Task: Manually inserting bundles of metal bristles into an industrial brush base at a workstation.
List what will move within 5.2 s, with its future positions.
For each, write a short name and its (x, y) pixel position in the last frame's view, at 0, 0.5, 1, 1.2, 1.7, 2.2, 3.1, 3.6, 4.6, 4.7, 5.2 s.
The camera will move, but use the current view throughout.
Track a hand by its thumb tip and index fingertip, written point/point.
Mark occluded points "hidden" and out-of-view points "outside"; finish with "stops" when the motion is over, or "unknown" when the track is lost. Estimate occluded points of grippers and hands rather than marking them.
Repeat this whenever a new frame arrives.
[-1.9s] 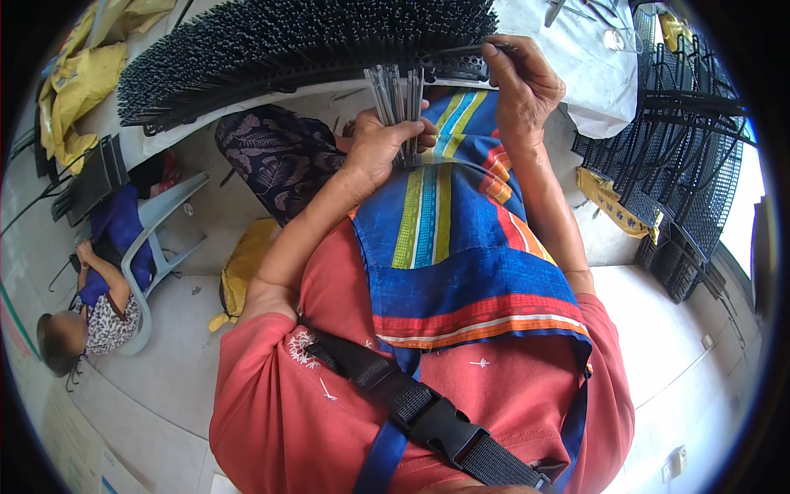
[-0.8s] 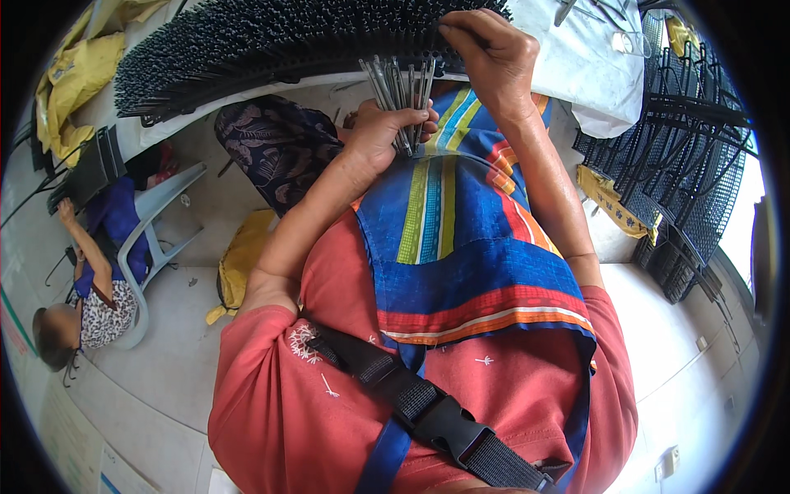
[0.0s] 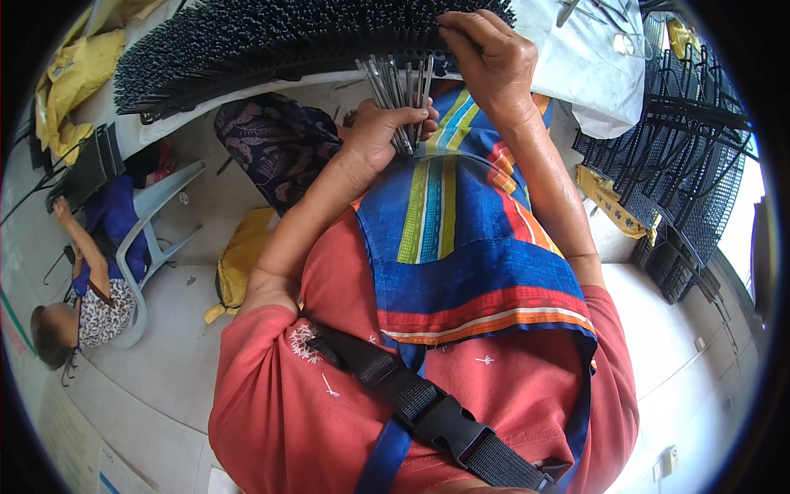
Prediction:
small pinch of metal rods: hidden hidden hidden (435, 120) (472, 87) (500, 40) (479, 46) hidden hidden hidden hidden
small pinch of metal rods: hidden hidden hidden hidden hidden hidden hidden (447, 96) (469, 78) (497, 84) (512, 51)
left hand: (423, 112)/(427, 103) (433, 112)/(440, 104) (417, 93)/(430, 92) (428, 107)/(432, 94) (430, 112)/(436, 109) (430, 116)/(436, 106) (431, 105)/(438, 99) (438, 117)/(443, 106) (434, 113)/(438, 106) stops
right hand: (443, 28)/(443, 17) (439, 80)/(446, 75) (438, 150)/(428, 145) (437, 134)/(437, 127) (483, 71)/(482, 70) (501, 42)/(505, 35) (479, 47)/(483, 37) (447, 91)/(451, 93) (486, 78)/(483, 76) (525, 72)/(523, 70) (532, 54)/(535, 50)

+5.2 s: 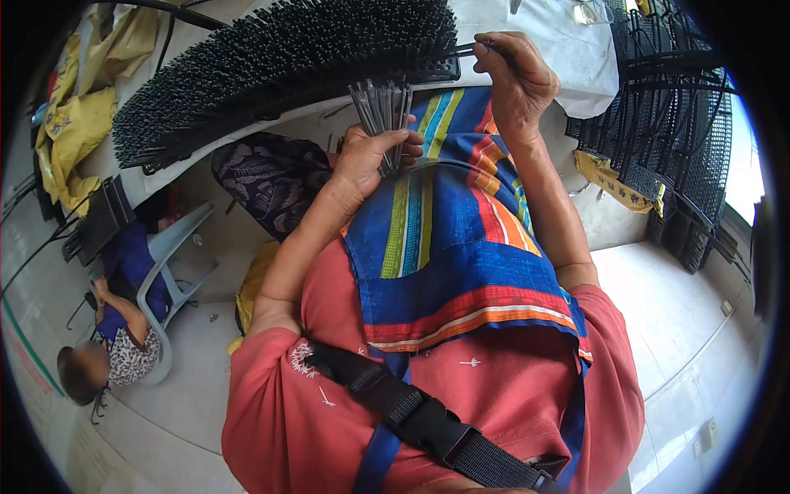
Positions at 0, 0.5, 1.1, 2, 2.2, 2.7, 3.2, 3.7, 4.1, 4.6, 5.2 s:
bundle of thin metal rods: (384, 116) (380, 118) (379, 116) (391, 116) (400, 121) (386, 114) (389, 115) (377, 113) (391, 102) (371, 115) (275, 139)
small pinch of metal rods: hidden hidden (410, 110) (427, 123) (431, 125) (479, 58) (457, 46) hidden hidden hidden hidden
left hand: (406, 132)/(412, 124) (405, 133)/(409, 123) (408, 128)/(412, 123) (419, 133)/(426, 125) (429, 143)/(434, 140) (407, 117)/(418, 123) (410, 116)/(420, 117) (398, 110)/(406, 109) (409, 104)/(416, 101) (406, 126)/(410, 122) (301, 123)/(304, 121)
right hand: (479, 49)/(481, 43) (451, 45)/(450, 38) (423, 99)/(426, 92) (434, 110)/(434, 114) (431, 112)/(429, 117) (490, 55)/(496, 51) (450, 50)/(454, 40) (435, 48)/(440, 29) (431, 42)/(431, 23) (449, 45)/(435, 21) (447, 39)/(444, 24)

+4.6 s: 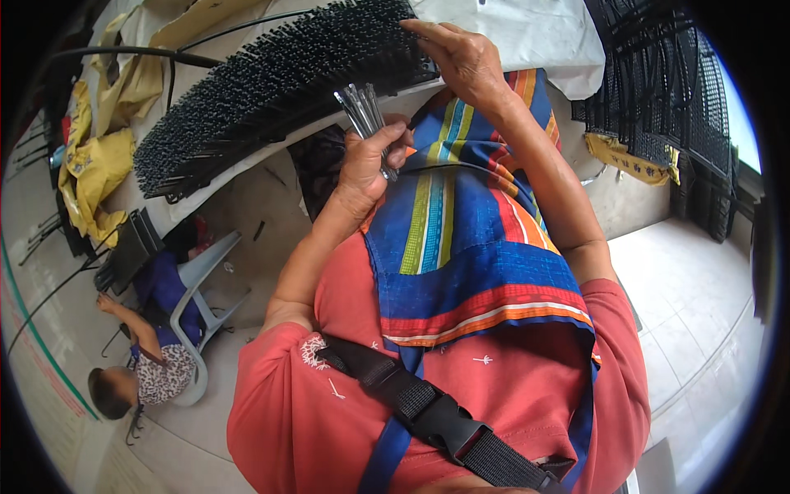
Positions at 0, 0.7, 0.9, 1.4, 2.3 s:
bundle of thin metal rods: (367, 121) (284, 156) (257, 163) (215, 186) (272, 108)
black bristled brush base with hook: (274, 89) (274, 89) (274, 89) (260, 106) (391, 64)
left hand: (401, 126)/(405, 123) (306, 139)/(309, 137) (273, 145)/(274, 146) (229, 166)/(226, 170) (316, 103)/(310, 103)
right hand: (424, 43)/(405, 24) (418, 37)/(411, 24) (292, 15)/outside (170, 49)/(199, 45) outside/(493, 6)

